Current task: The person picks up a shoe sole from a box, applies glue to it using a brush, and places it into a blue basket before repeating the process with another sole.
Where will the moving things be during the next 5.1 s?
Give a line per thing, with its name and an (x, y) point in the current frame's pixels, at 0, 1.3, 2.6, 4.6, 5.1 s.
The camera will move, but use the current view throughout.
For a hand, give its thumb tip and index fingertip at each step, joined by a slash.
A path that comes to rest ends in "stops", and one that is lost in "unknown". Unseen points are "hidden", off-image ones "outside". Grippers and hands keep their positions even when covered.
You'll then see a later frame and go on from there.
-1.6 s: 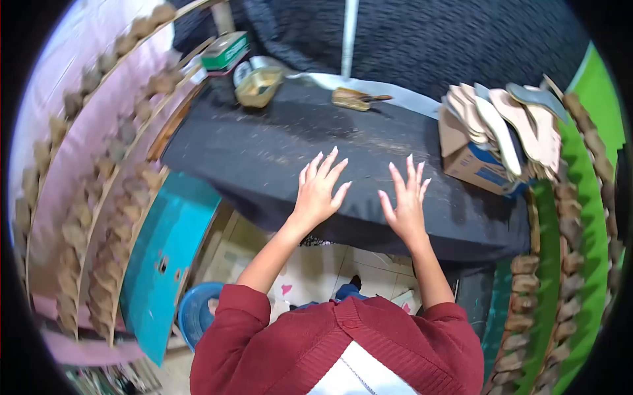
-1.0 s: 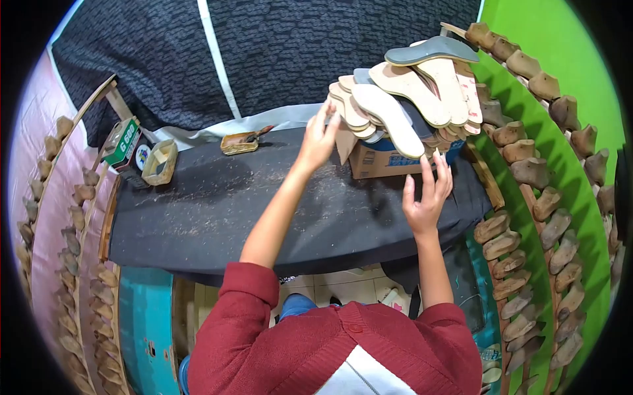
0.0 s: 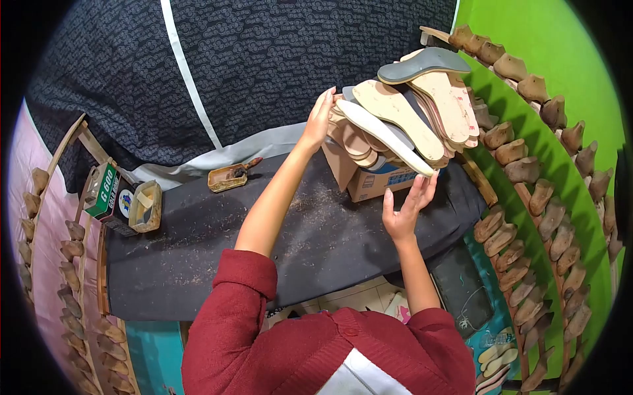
beige shoe sole: (387, 134) (267, 201) (241, 252) stops
left hand: (328, 92)/(336, 89) (209, 205)/(202, 188) (209, 270)/(206, 255) (212, 266)/(197, 240) (210, 269)/(196, 242)
right hand: (389, 191)/(420, 174) (319, 216)/(324, 190) (263, 247)/(262, 232) (235, 160)/(236, 154) (264, 159)/(261, 164)

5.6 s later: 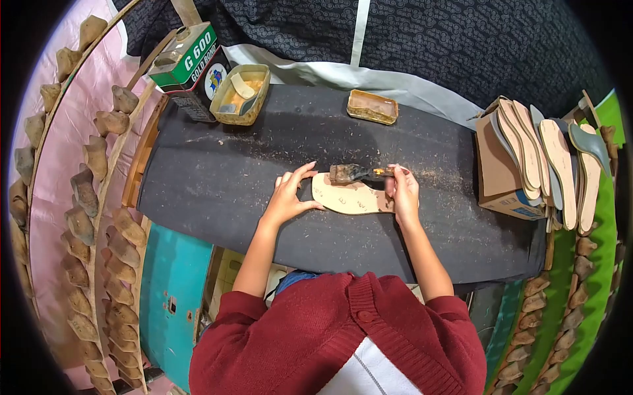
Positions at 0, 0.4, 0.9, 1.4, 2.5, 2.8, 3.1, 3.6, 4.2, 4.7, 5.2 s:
glue brush with orange and black handle: (362, 173) (357, 178) (401, 191) (369, 181) (406, 196) (363, 181) (376, 187) (369, 189) (411, 205) (362, 189) (392, 200)
left hand: (323, 209)/(312, 163) (323, 211)/(313, 165) (321, 211)/(314, 170) (322, 210)/(311, 165) (322, 209)/(312, 175) stops
right hand: (398, 166)/(390, 167) (388, 172)/(384, 171) (431, 187)/(426, 186) (398, 173)/(395, 172) (438, 191)/(435, 189) (396, 167)/(393, 167) (406, 175)/(404, 175) (403, 177)/(400, 176) (442, 196)/(439, 194) (391, 178)/(389, 178) (429, 190)/(426, 187)

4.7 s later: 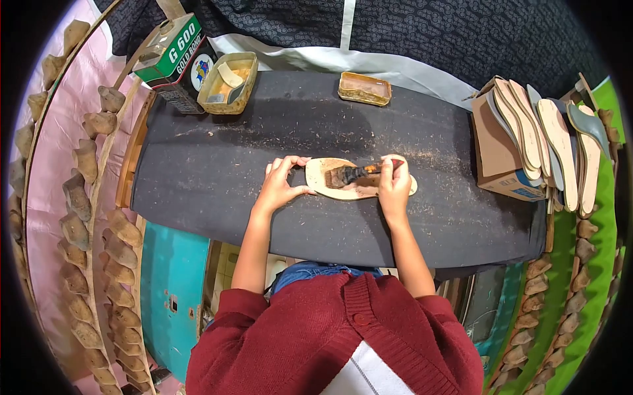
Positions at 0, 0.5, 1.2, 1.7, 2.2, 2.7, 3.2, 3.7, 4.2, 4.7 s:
glue brush with orange and black handle: (357, 173) (389, 182) (409, 182) (357, 178) (358, 178) (393, 186) (387, 188) (363, 185) (395, 186) (356, 186)
right hand: (387, 160)/(385, 159) (427, 170)/(423, 168) (437, 174)/(435, 171) (383, 161)/(383, 161) (389, 163)/(386, 163) (422, 176)/(419, 174) (419, 179)/(417, 177) (398, 170)/(394, 169) (421, 172)/(422, 170) (371, 171)/(376, 166)

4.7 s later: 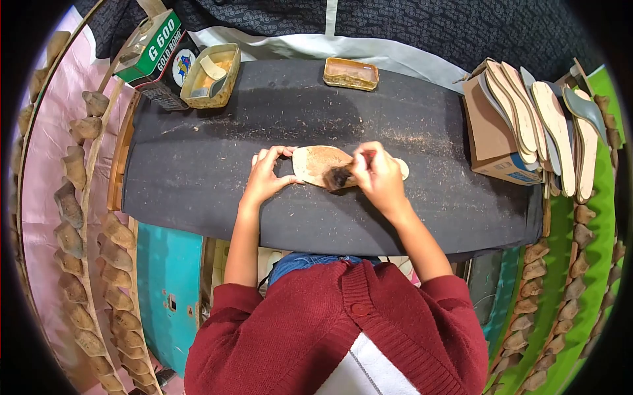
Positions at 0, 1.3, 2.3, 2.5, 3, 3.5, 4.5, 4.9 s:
glue brush with orange and black handle: (343, 174) (340, 177) (399, 172) (418, 173) (399, 172) (393, 164) (383, 59) (370, 57)
left hand: (301, 182)/(288, 156) (300, 182)/(287, 156) (302, 181)/(288, 155) (302, 181)/(288, 155) (302, 182)/(288, 155) (300, 182)/(288, 155) (289, 170)/(275, 144) (283, 154)/(278, 143)
right hand: (358, 158)/(363, 153) (357, 162)/(362, 159) (430, 156)/(428, 156) (444, 160)/(443, 159) (424, 157)/(426, 155) (426, 146)/(424, 146) (410, 51)/(409, 49) (378, 42)/(379, 41)

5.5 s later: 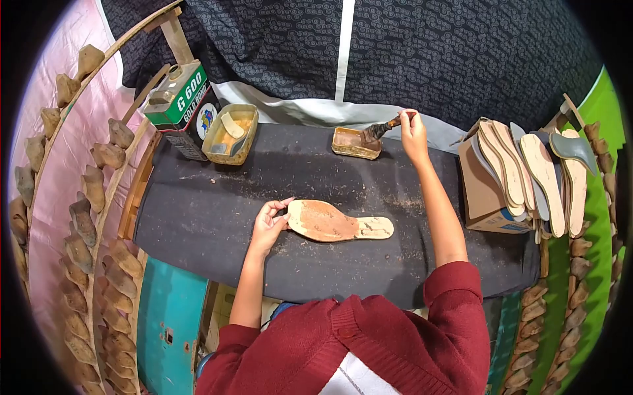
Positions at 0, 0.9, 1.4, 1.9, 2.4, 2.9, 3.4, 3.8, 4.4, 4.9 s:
glue brush with orange and black handle: (382, 128) (378, 219) (381, 222) (384, 226) (377, 225) (402, 229) (372, 232) (386, 233) (397, 238) (377, 233)
right hand: (403, 113)/(402, 114) (410, 209)/(404, 209) unknown

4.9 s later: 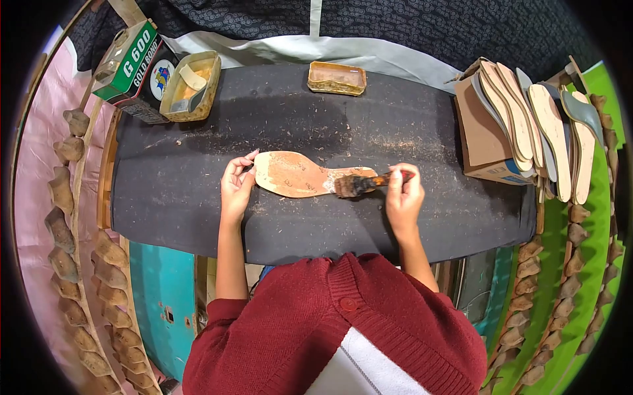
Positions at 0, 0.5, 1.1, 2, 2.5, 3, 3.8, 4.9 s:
glue brush with orange and black handle: (368, 184) (385, 180) (391, 177) (396, 177) (406, 169) (398, 171) (406, 162) (386, 157)
right hand: (396, 171)/(396, 168) (419, 168)/(417, 167) (423, 166)/(420, 165) (428, 164)/(425, 163) (438, 157)/(434, 156) (429, 157)/(425, 156) (439, 150)/(435, 150) (419, 143)/(416, 143)

